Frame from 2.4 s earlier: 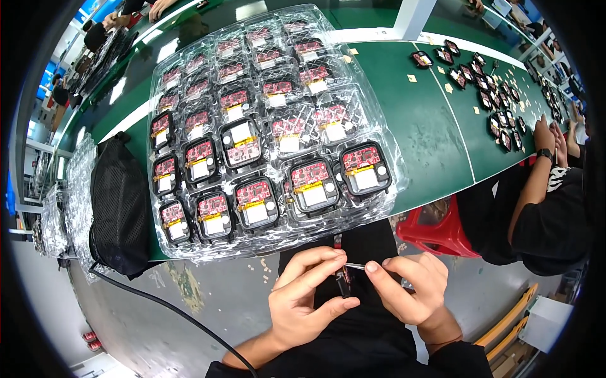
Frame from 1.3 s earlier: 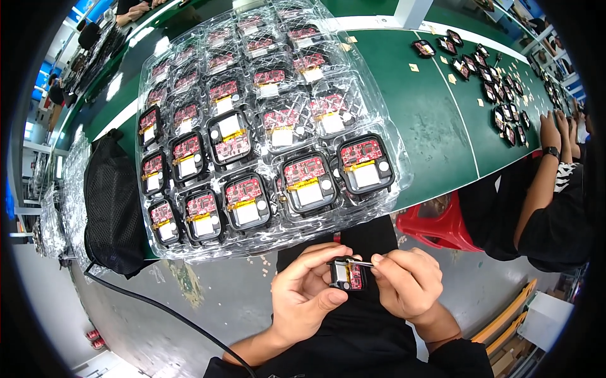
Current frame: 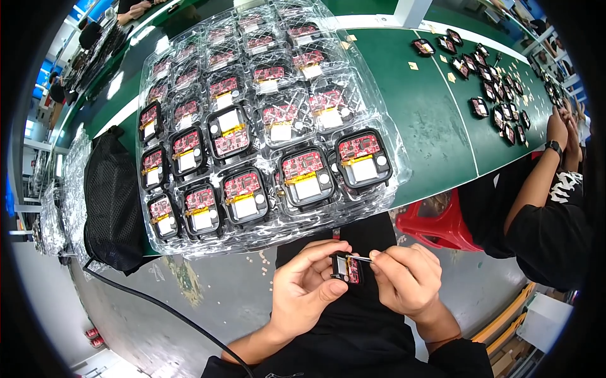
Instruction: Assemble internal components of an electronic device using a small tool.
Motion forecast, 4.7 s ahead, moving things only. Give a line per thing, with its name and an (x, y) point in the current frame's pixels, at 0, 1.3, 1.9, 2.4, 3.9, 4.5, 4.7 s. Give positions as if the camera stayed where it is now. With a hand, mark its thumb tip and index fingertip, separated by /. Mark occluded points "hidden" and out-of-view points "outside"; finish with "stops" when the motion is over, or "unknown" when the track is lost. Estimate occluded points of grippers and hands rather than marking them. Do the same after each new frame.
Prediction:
metal tweezers: (364, 259) (360, 264) (458, 140) (444, 126) hidden (400, 263) (388, 265)
black watch case with red circuit board: (347, 268) (347, 276) (284, 256) (267, 137) (285, 114) stops
black watch case with red circuit board: (479, 108) (479, 108) (479, 108) (479, 108) (418, 224) (365, 286) (346, 280)
left hand: (344, 286)/(341, 242) (349, 295)/(342, 246) (321, 303)/(257, 224) (288, 146)/(265, 120) (386, 283)/(379, 237) (387, 299)/(378, 258) (354, 318)/(351, 248)
right hand: (373, 261)/(376, 253) (369, 266)/(372, 259) (457, 140)/(460, 131) (447, 130)/(447, 123) (411, 255)/(433, 232) (396, 279)/(384, 267) (378, 277)/(377, 257)

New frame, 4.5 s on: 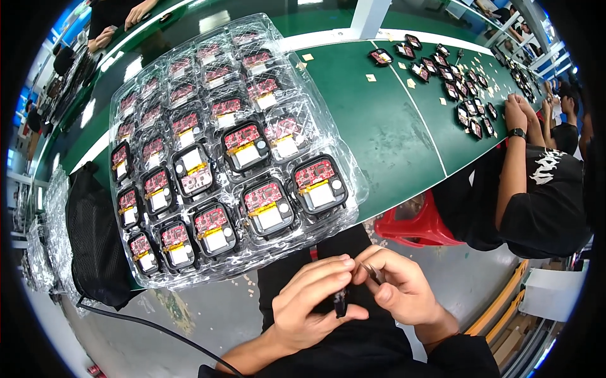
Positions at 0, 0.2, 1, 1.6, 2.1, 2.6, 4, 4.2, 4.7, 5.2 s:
metal tweezers: (372, 273) (362, 276) (341, 276) (342, 272) (344, 272) (345, 274) (383, 308) (375, 269) (332, 126) (437, 144)
black watch case with red circuit board: (341, 299) (321, 296) (321, 287) (324, 284) (326, 283) (331, 286) (348, 295) (346, 190) (294, 120) (294, 121)
left hand: (367, 308)/(350, 271) (334, 330)/(324, 265) (333, 318)/(314, 262) (342, 315)/(316, 260) (343, 311)/(318, 261) (351, 311)/(320, 261) (356, 302)/(336, 316) (350, 317)/(307, 327) (349, 319)/(327, 310) (342, 321)/(312, 303)
right hand: (371, 289)/(358, 279) (354, 288)/(351, 270) (349, 280)/(354, 271) (348, 273)/(353, 268) (353, 273)/(357, 269) (353, 276)/(359, 270) (351, 311)/(359, 292) (366, 211)/(368, 185) (318, 140)/(313, 111) (433, 139)/(442, 134)

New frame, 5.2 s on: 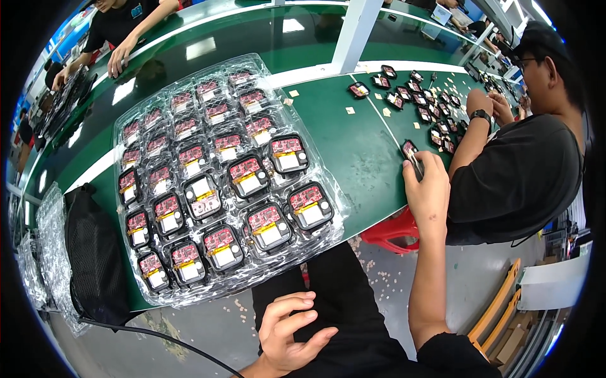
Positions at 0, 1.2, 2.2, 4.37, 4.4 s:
metal tweezers: (415, 164) (329, 287) (323, 285) hidden hidden
black watch case with red circuit board: (410, 150) (313, 294) (308, 294) (325, 312) (326, 315)
left hand: (339, 329)/(310, 312) (318, 313)/(294, 274) (317, 312)/(291, 276) (339, 319)/(320, 309) (340, 319)/(324, 311)
right hand: (410, 161)/(419, 155) (339, 295)/(338, 277) (334, 289)/(336, 281) (341, 320)/(343, 294) (336, 335)/(338, 303)

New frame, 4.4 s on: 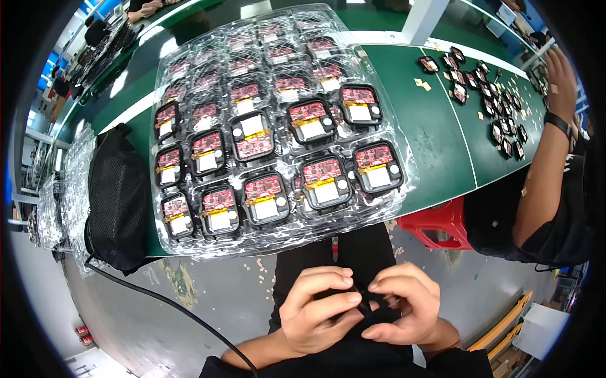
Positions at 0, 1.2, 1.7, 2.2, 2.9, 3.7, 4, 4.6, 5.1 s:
metal tweezers: hidden (357, 28) (428, 126) (436, 294) (365, 268) stops
black watch case with red circuit board: (363, 300) (197, 107) stops
black watch case with red circuit board: (428, 64) hidden (417, 116) (393, 288) (347, 278) stops
left hand: (368, 304)/(357, 293) (337, 310)/(317, 292) (344, 301)/(335, 277) (356, 315)/(367, 270) (353, 298)/(342, 253) (354, 297)/(340, 253) (357, 296)/(342, 253) stops
right hand: (360, 321)/(372, 286) (351, 35)/(349, 36) (414, 129)/(423, 116) (396, 313)/(418, 268) (380, 275)/(375, 262) (379, 272)/(379, 265) stops

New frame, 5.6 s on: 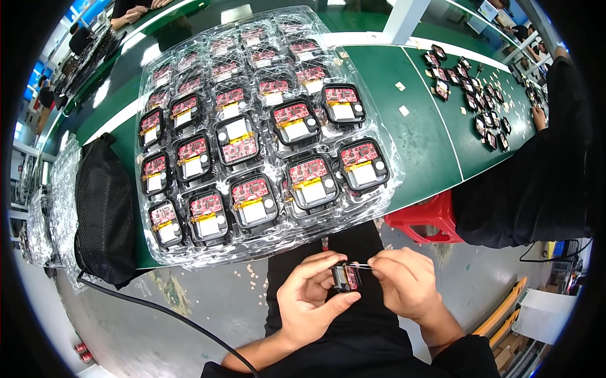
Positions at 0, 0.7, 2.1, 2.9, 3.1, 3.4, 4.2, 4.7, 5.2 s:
metal tweezers: (364, 266) (357, 171) (444, 122) (393, 301) (372, 269) (357, 262) stops
black watch case with red circuit board: (346, 277) (271, 151) (233, 89) stops
black watch case with red circuit board: (442, 90) (442, 90) (441, 111) (355, 275) (345, 269) (345, 271) (343, 267) (345, 269) (348, 271)
left hand: (357, 298)/(336, 260) (347, 309)/(324, 305) (365, 291)/(362, 279) (357, 295)/(345, 252) (344, 289)/(332, 247) (343, 288)/(328, 247) (342, 281)/(329, 245) (346, 284)/(333, 247) (350, 285)/(337, 248)
right hand: (375, 268)/(373, 261) (317, 165)/(299, 141) (434, 122)/(448, 121) (360, 297)/(379, 268) (362, 283)/(372, 257) (370, 264)/(371, 256) (367, 263)/(368, 254) stops

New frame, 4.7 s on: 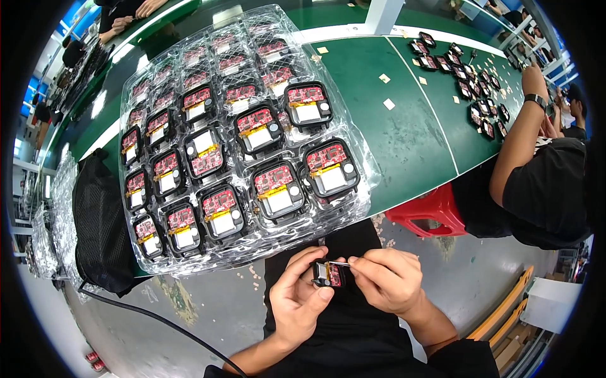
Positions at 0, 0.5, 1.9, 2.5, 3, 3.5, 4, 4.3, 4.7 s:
metal tweezers: (343, 264) (343, 265) (347, 265) (349, 264) (349, 265) (340, 272) (353, 290) (346, 285) (341, 278)
black watch case with red circuit board: (329, 274) (332, 277) (333, 276) (336, 275) (336, 276) (331, 282) (342, 289) (338, 277) (332, 289)
left hand: (330, 290)/(319, 250) (334, 291)/(322, 251) (337, 291)/(325, 253) (339, 289)/(326, 251) (340, 291)/(326, 251) (325, 295)/(311, 261) (354, 308)/(332, 270) (352, 300)/(329, 261) (343, 293)/(326, 264)
right hand: (355, 268)/(354, 260) (354, 270)/(355, 261) (359, 269)/(359, 262) (361, 266)/(361, 260) (359, 268)/(360, 261) (351, 276)/(353, 264) (350, 303)/(354, 277) (337, 304)/(345, 273) (329, 291)/(339, 267)

